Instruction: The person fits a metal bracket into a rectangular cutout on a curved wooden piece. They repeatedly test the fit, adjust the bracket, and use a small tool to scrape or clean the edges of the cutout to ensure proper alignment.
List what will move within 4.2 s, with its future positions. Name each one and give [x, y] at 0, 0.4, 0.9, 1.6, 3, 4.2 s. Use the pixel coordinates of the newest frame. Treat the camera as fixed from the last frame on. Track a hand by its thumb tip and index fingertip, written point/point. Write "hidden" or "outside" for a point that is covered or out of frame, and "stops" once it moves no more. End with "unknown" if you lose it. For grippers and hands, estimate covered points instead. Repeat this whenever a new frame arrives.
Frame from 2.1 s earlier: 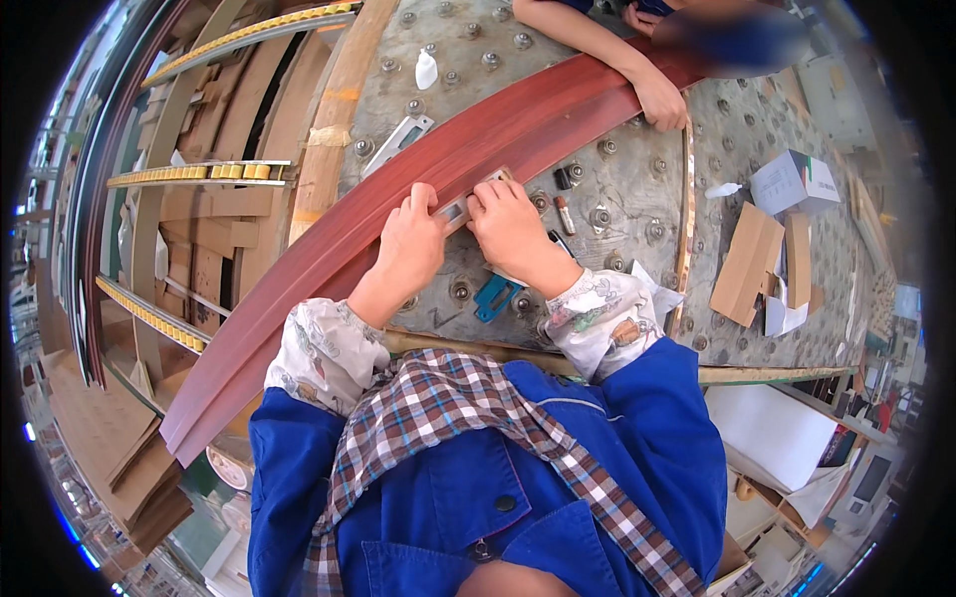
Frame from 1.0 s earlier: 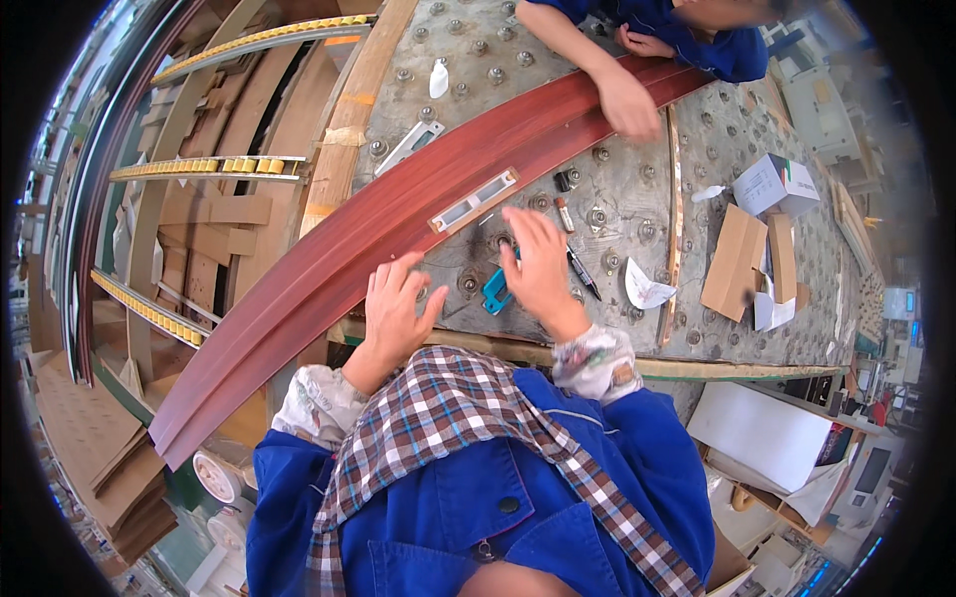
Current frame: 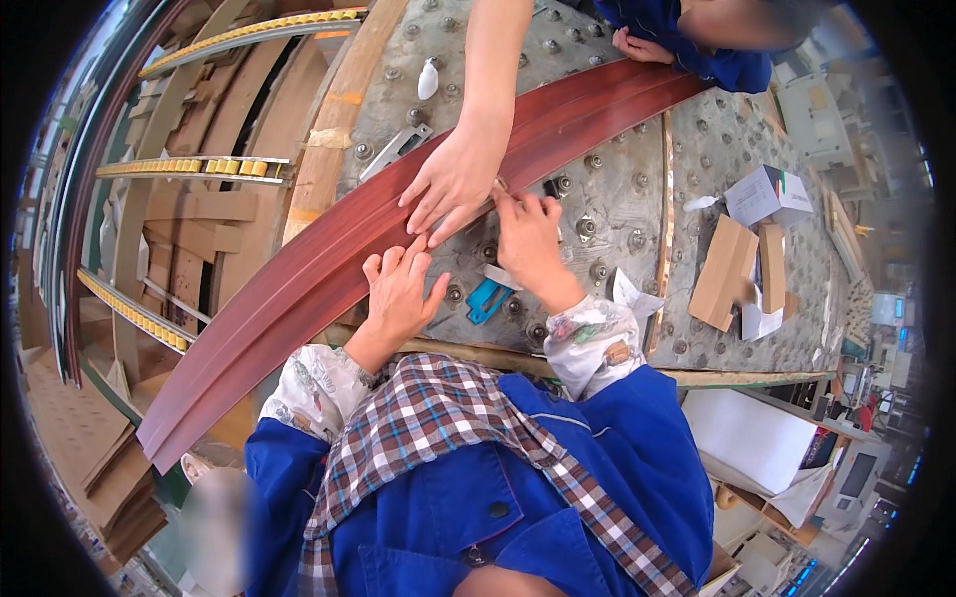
left hand: [443, 278]/[428, 263] [436, 278]/[425, 269] [415, 273]/[408, 274] [397, 259]/[390, 264] [431, 242]/[429, 226] [432, 232]/[430, 225]
right hand: [507, 228]/[495, 189] [486, 239]/[486, 201] [492, 235]/[491, 211] [484, 241]/[482, 219] [496, 184]/[506, 183] [488, 181]/[499, 182]

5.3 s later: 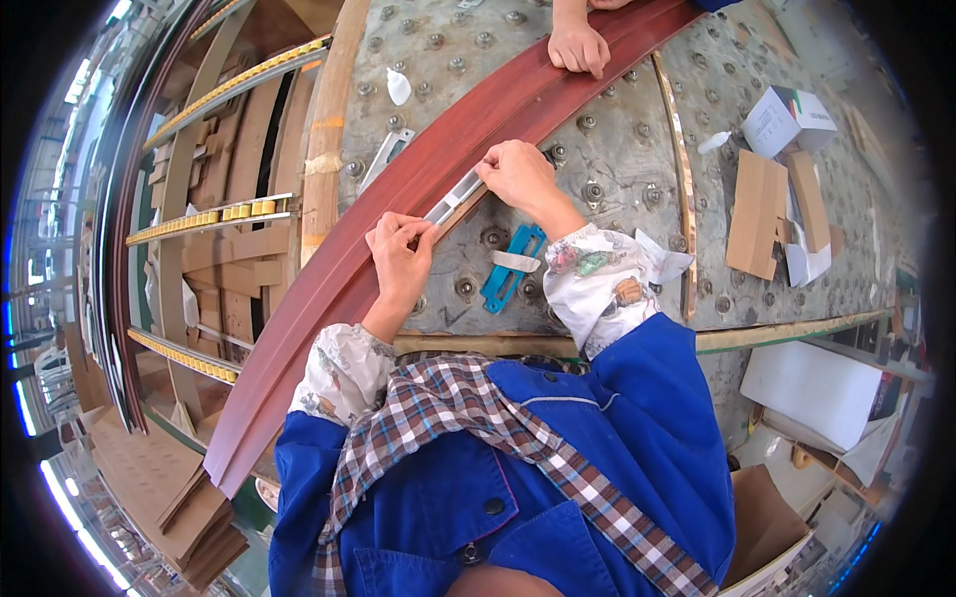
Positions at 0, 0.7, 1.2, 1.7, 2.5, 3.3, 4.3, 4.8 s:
silver metal bracket: [456, 197] [452, 197] [454, 197] [390, 151] [407, 146] [410, 146] stops
small white scraper blade: [515, 261] [515, 261] [515, 261] [511, 260] [478, 198] [464, 202] [470, 204] [476, 201]
left hand: [434, 228]/[430, 227] [431, 227]/[427, 226] [431, 229]/[427, 228] [371, 179]/[366, 181] [391, 167]/[385, 161] [397, 170]/[391, 164] stops
right hand: [480, 168]/[487, 170] [476, 167]/[485, 170] [475, 170]/[484, 168] [513, 270]/[514, 252] [491, 217]/[488, 193] [474, 222]/[472, 201] [484, 217]/[480, 203] [481, 227]/[471, 205]

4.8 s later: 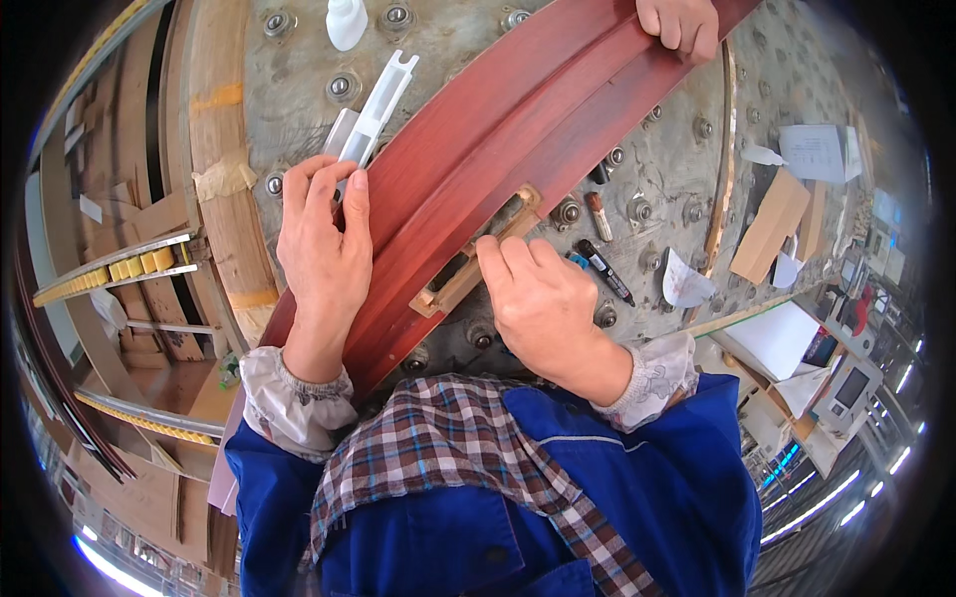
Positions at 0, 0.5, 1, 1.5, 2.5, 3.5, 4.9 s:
silver metal bracket: [375, 115] [375, 116] [376, 117] [374, 120] [379, 121] [376, 120] [403, 76]
small white scraper blade: [504, 249] [518, 250] [496, 246] [485, 252] [484, 250] hidden hidden
left hand: [359, 177]/[349, 168] [358, 179]/[347, 171] [360, 177]/[349, 172] [359, 178]/[352, 173] [367, 177]/[359, 172] [368, 176]/[361, 172] [402, 103]/[389, 116]
right hand: [503, 274]/[488, 240] [521, 269]/[507, 242] [528, 263]/[513, 240] [519, 274]/[505, 253] [501, 268]/[501, 256] [513, 273]/[498, 259] [488, 176]/[511, 171]

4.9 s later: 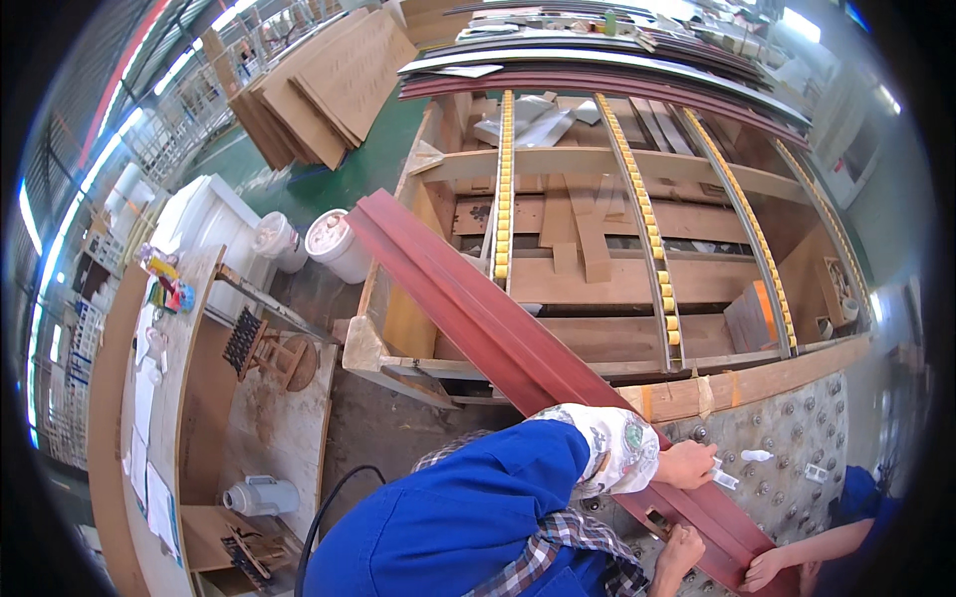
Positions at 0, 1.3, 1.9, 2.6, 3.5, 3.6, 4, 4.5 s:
small white scraper blade: hidden hidden [686, 535] [664, 539] [669, 543] [667, 546] [659, 537] [659, 535]
left hand: [709, 478]/[699, 471] [713, 477]/[703, 469] [709, 466]/[696, 457] stops
right hand: [678, 525]/[676, 535] [678, 530]/[679, 534] [684, 526]/[681, 531] [661, 537]/[669, 538] [669, 537]/[668, 540] [671, 540]/[668, 543] [660, 533]/[660, 538] [658, 533]/[658, 539]

